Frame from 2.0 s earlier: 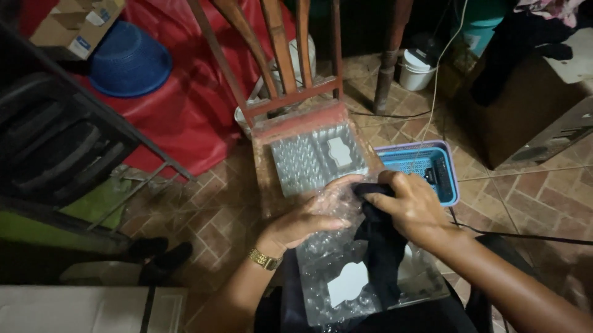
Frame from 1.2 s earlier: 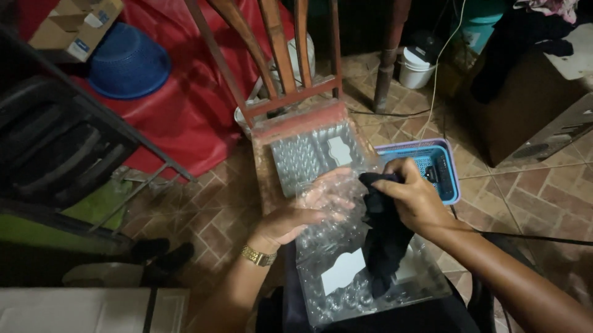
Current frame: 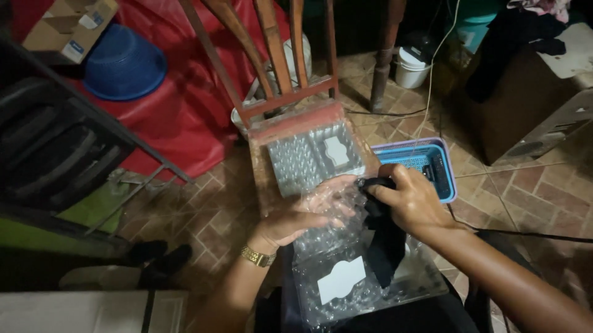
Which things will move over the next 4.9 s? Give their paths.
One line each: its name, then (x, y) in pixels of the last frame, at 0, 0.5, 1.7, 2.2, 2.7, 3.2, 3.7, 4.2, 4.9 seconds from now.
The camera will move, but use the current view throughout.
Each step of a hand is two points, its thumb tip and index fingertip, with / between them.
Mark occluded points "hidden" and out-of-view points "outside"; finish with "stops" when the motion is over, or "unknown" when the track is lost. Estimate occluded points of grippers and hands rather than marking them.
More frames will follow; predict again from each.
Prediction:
clear plastic egg carton with white label: (332, 246) (329, 247) (317, 238) (321, 241) (318, 241) (321, 240) (321, 241) (323, 240) (326, 235)
black cloth: (384, 231) (379, 232) (379, 209) (379, 211) (379, 211) (379, 209) (378, 209) (376, 208) (392, 199)
left hand: (327, 222)/(351, 177) (331, 222)/(348, 174) (295, 206)/(329, 164) (307, 217)/(339, 171) (310, 214)/(340, 171) (309, 215)/(340, 170) (309, 218)/(340, 171) (304, 218)/(338, 170) (280, 210)/(326, 166)
right hand: (383, 186)/(373, 190) (381, 191)/(372, 197) (388, 183)/(372, 179) (392, 182)/(374, 183) (385, 187)/(372, 187) (389, 181)/(373, 182) (389, 186)/(373, 188) (389, 187)/(371, 189) (391, 181)/(379, 167)

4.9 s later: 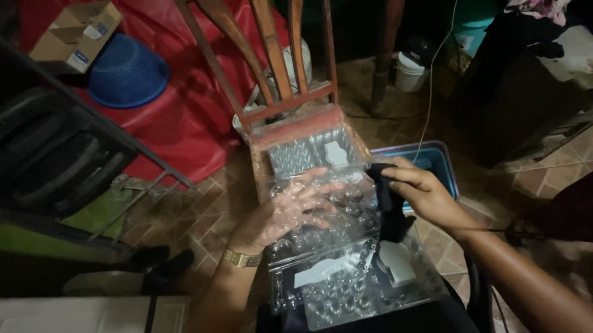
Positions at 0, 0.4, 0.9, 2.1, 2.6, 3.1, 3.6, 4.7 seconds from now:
clear plastic egg carton with white label: (324, 240) (316, 244) (325, 260) (321, 262) (318, 264) (313, 264) (308, 260) (306, 261)
black cloth: (389, 203) (380, 218) (373, 212) (373, 215) (375, 217) (370, 216) (370, 221) (368, 237)
left hand: (277, 216)/(323, 172) (329, 197)/(352, 166) (317, 185)/(360, 168) (337, 199)/(360, 184) (338, 206)/(359, 195) (332, 204)/(353, 192) (292, 219)/(345, 185) (322, 193)/(345, 179)
right hand: (388, 186)/(376, 172) (374, 199)/(365, 181) (374, 201)/(365, 204) (365, 211)/(358, 214) (371, 202)/(364, 207) (367, 212)/(358, 212) (353, 220)/(353, 198) (370, 228)/(344, 213)

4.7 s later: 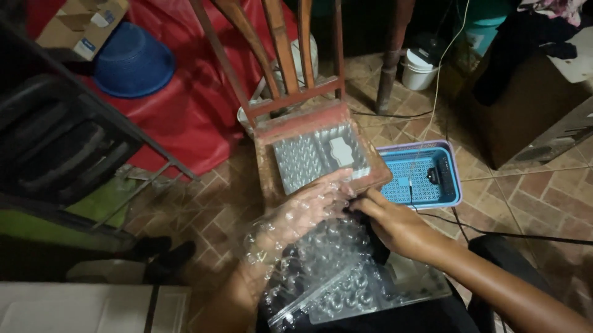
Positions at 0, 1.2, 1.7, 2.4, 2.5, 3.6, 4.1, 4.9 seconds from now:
clear plastic egg carton with white label: (310, 254) (309, 260) (309, 261) (312, 261) (311, 262) (314, 261) (309, 250) (322, 232)
black cloth: (372, 233) (370, 224) (371, 232) (373, 224) (372, 221) (376, 223) (381, 238) (396, 221)
left hand: (329, 187)/(352, 173) (329, 187)/(354, 173) (328, 191)/(353, 176) (332, 192)/(356, 179) (310, 210)/(354, 180) (337, 191)/(360, 180) (325, 188)/(352, 172) (328, 182)/(355, 171)
right hand: (374, 224)/(350, 208) (373, 215)/(364, 218) (374, 219)/(354, 217) (379, 217)/(368, 218) (371, 220)/(358, 221) (374, 212)/(357, 211) (360, 218)/(358, 224) (373, 197)/(376, 202)

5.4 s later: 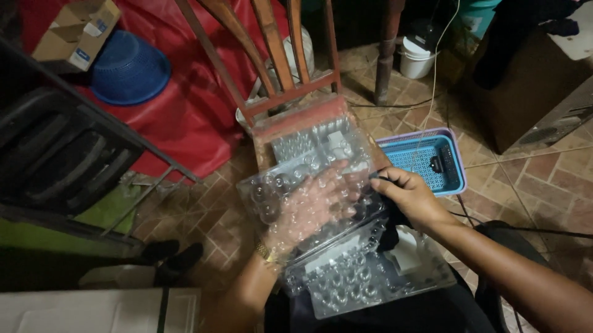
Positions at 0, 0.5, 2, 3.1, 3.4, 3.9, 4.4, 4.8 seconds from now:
clear plastic egg carton with white label: (319, 224) (316, 228) (306, 231) (299, 232) (302, 229) (302, 229) (294, 223) (297, 223)
black cloth: (389, 217) (389, 213) (371, 210) (365, 223) (361, 224) (369, 223) (365, 224) (364, 228)
left hand: (312, 173)/(345, 161) (310, 190)/(348, 164) (312, 176)/(345, 164) (307, 179)/(342, 166) (314, 180)/(344, 168) (316, 177)/(347, 168) (296, 169)/(329, 157) (306, 173)/(338, 161)
right hand: (372, 183)/(376, 188) (367, 185)/(372, 192) (364, 207)/(365, 196) (364, 205)/(348, 198) (367, 211)/(355, 202) (370, 203)/(356, 199) (374, 210)/(358, 206) (373, 211)/(358, 206)

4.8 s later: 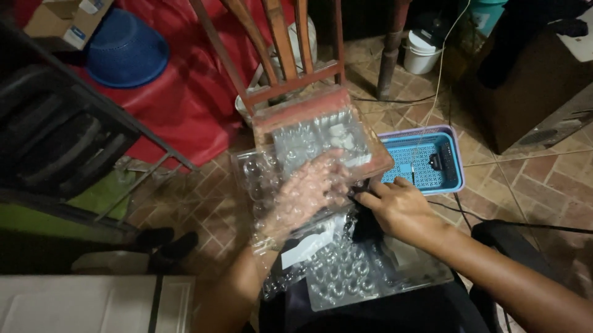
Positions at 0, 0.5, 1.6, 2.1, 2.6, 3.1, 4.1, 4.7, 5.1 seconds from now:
black cloth: (365, 220) (363, 215) (364, 218) (363, 216) (359, 212) (353, 212) (355, 203) stops
left hand: (310, 163)/(343, 151) (303, 160)/(340, 147) (305, 163)/(340, 150) (303, 157)/(337, 146) (302, 155)/(335, 144) (298, 158)/(330, 144) (304, 167)/(337, 148) (309, 165)/(341, 147) (317, 169)/(348, 153)
right hand: (375, 204)/(359, 198) (368, 208)/(353, 201) (372, 203)/(356, 195) (370, 208)/(355, 198) (372, 203)/(357, 192) (357, 219)/(346, 190) (364, 215)/(349, 204) (363, 213)/(351, 203) (366, 213)/(356, 205)

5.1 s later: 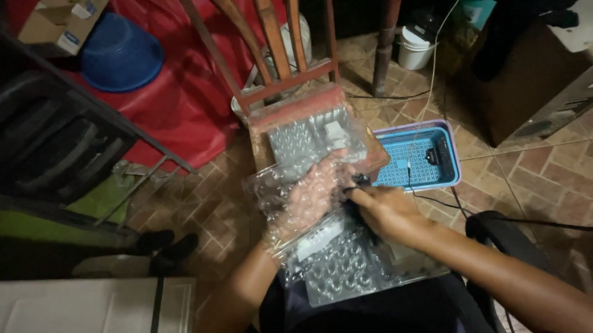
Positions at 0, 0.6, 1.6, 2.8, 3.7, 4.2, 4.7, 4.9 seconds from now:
clear plastic egg carton with white label: (306, 209) (299, 198) (340, 217) (346, 217) (353, 230) (345, 233) (318, 214) (290, 201)
black cloth: (355, 200) (373, 189) (366, 190) (411, 187) (387, 199) (386, 196) (395, 197) (390, 177)
left hand: (313, 166)/(344, 150) (288, 151)/(320, 133) (344, 182)/(354, 161) (335, 178)/(356, 168) (351, 182)/(374, 172) (365, 193)/(372, 175) (312, 166)/(339, 144) (270, 168)/(289, 136)
right hand: (363, 209)/(354, 201) (380, 177)/(375, 169) (361, 212)/(369, 198) (409, 167)/(402, 167) (396, 195)/(375, 189) (405, 198)/(367, 186) (413, 190)/(394, 180) (422, 188)/(401, 172)

